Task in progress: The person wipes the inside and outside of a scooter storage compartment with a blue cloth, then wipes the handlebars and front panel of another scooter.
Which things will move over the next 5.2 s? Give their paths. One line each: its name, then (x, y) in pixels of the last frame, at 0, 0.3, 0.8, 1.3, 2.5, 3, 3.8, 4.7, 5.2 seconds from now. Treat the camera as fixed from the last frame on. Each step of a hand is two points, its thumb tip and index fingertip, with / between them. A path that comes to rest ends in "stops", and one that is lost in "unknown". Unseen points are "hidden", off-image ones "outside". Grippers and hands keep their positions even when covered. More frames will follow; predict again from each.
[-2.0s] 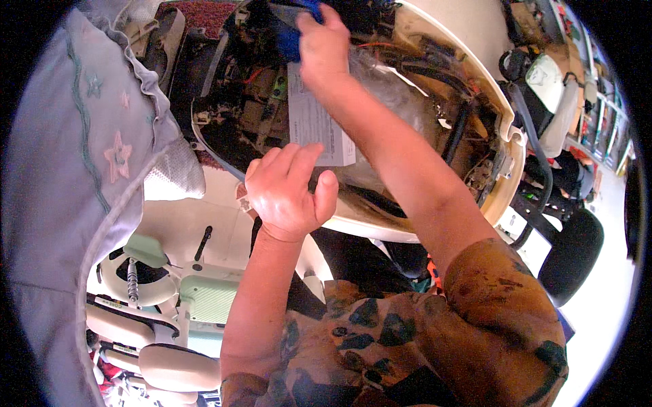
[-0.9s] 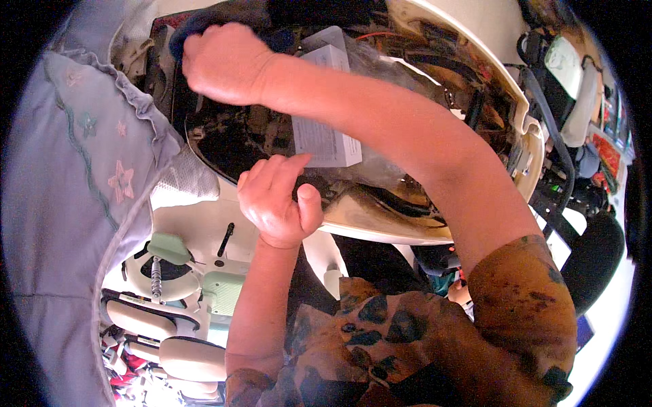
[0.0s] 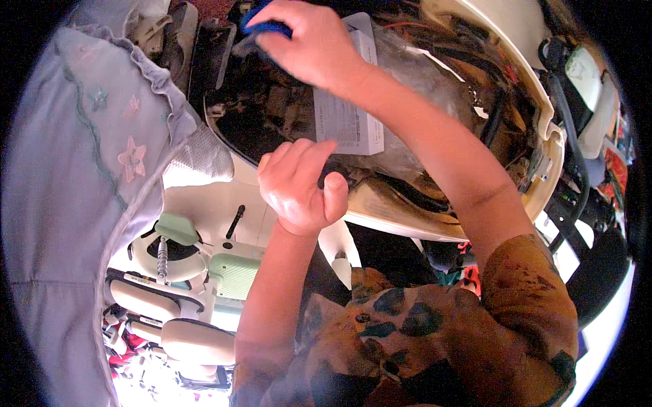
blue cleaning cloth: (261, 26) (232, 26) (283, 96) (245, 126) (461, 231) (498, 247) (492, 246) (422, 307) (372, 325)
left hand: (340, 166)/(331, 146) (342, 162)/(333, 150) (291, 258)/(292, 244) (264, 291)/(272, 287) (235, 321)/(243, 316) (228, 319)/(232, 313) unknown
right hand: (259, 38)/(253, 26) (246, 57)/(242, 50) (243, 81)/(232, 67) (250, 141)/(256, 116) (523, 227)/(497, 196) (560, 251)/(543, 219) (544, 238)/(527, 216) (489, 309)/(474, 288) (442, 338)/(425, 311)

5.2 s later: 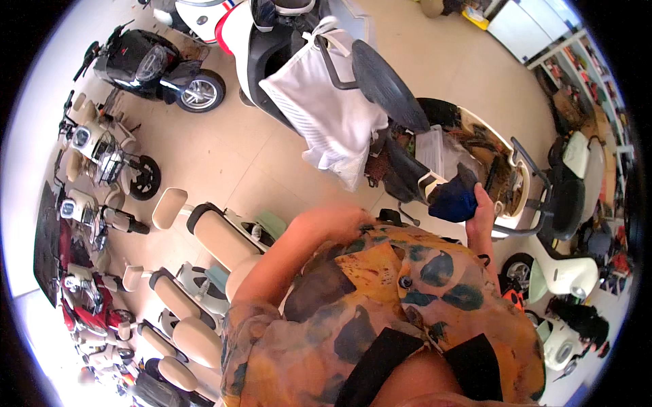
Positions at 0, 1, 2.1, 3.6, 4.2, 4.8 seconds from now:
blue cleaning cloth: (453, 198) (444, 170) hidden (209, 104) (180, 96) (172, 78)
left hand: (359, 213)/(368, 196) (308, 151)/(314, 137) (227, 55)/(234, 49) (183, 35)/(187, 34) (164, 63)/(171, 71) (169, 46)/(182, 46)
right hand: (479, 185)/(470, 180) (467, 159)/(458, 157) (399, 193)/(396, 189) (201, 111)/(216, 107) (181, 107)/(194, 90) (177, 124)/(186, 108)

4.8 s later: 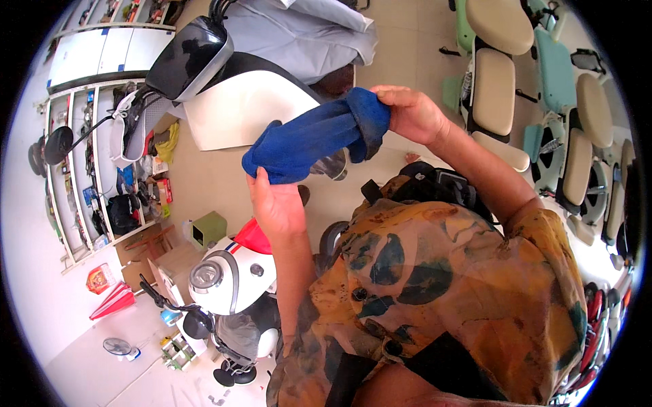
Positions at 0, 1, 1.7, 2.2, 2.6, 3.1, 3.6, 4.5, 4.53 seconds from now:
blue cleaning cloth: (316, 135) (324, 134) (331, 117) (332, 116) (336, 132) (365, 130) (349, 83) (374, 103) (373, 101)
left hand: (259, 167)/(259, 145) (241, 179)/(238, 171) (267, 165)/(259, 159) (287, 130)/(300, 120) (292, 128)/(308, 116) (326, 131)/(325, 125) (333, 108)/(346, 100) (339, 87)/(360, 83) (336, 86)/(357, 82)
right hand: (383, 80)/(357, 93) (396, 85)/(369, 69) (371, 63)/(374, 55) (346, 200)/(332, 190) (377, 105)/(370, 104) (377, 97)/(357, 103) (370, 149)/(346, 112) (398, 117)/(377, 84) (402, 115)/(380, 84)

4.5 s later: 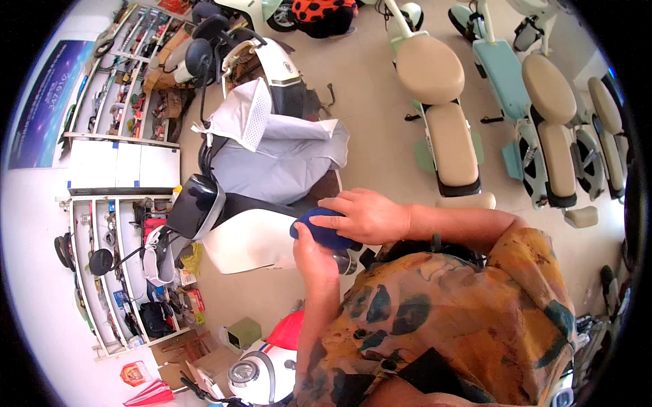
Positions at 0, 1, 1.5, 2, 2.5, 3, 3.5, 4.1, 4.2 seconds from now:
blue cleaning cloth: (322, 229) (332, 262) (318, 322) (316, 360) (302, 368) (273, 292) (274, 250) (270, 277) (269, 282)
left hand: (294, 225)/(312, 213) (332, 259)/(335, 264) (319, 330)/(315, 324) (320, 370)/(316, 368) (301, 372)/(294, 370) (313, 382)/(312, 379) (282, 401)/(284, 397) outside outside
right hand: (344, 233)/(318, 219) (343, 268)/(303, 252) (325, 325)/(317, 312) (320, 356)/(310, 349) (307, 366)/(300, 359) (257, 282)/(260, 282) (254, 235)/(253, 233) (247, 267)/(250, 266) (246, 273)/(248, 273)

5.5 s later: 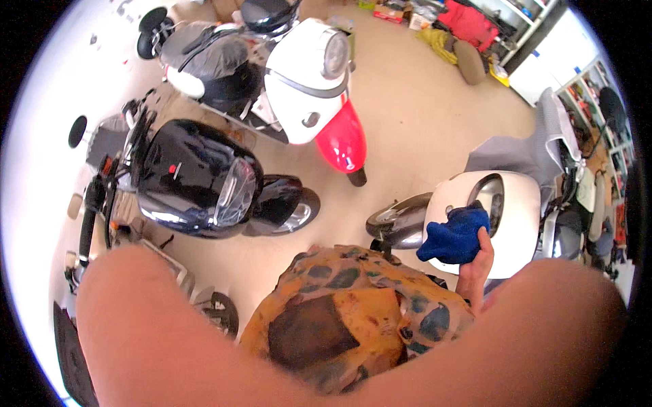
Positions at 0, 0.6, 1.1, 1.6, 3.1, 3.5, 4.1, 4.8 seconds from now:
blue cleaning cloth: (454, 236) (447, 227) (448, 216) (446, 222) hidden hidden hidden (583, 314)
left hand: (405, 355)/(420, 343) (429, 325)/(437, 311) (61, 148)/(115, 152) (188, 178)/(223, 187) (130, 200)/(186, 177) unknown
right hand: (483, 228)/(473, 217) (477, 220)/(467, 210) (472, 205)/(464, 200) (472, 209)/(465, 202) unknown

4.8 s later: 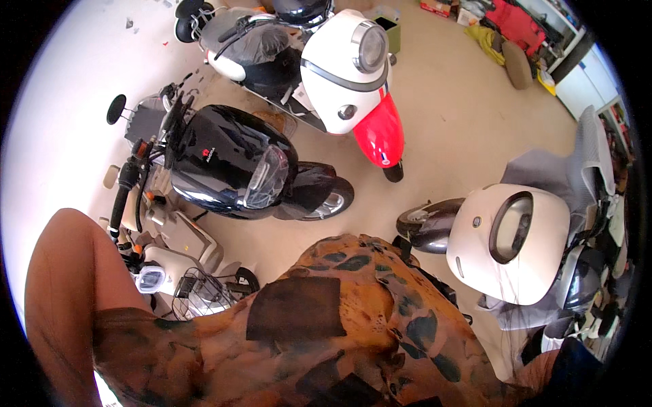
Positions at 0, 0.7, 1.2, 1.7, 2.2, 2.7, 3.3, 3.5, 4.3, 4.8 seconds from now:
blue cleaning cloth: (573, 371) (527, 303) (515, 300) (519, 298) (525, 301) (529, 261) (520, 256) (515, 255) (489, 155) (478, 103)
left hand: (286, 203)/(300, 197) (293, 199)/(307, 188) (278, 209)/(299, 182) (184, 310)/(212, 221) (328, 203)/(340, 188) (356, 231)/(355, 229) (355, 236)/(357, 233) (360, 234)/(363, 231) (338, 113)/(341, 111) (336, 79)/(340, 73)
right hand: (585, 300)/(594, 285) (571, 306)/(584, 286) (558, 295)/(567, 274) (561, 292)/(567, 276) (568, 306)/(571, 295) (575, 250)/(573, 237) (562, 237)/(564, 226) (553, 235)/(553, 227) (524, 143)/(524, 138) (501, 89)/(502, 85)

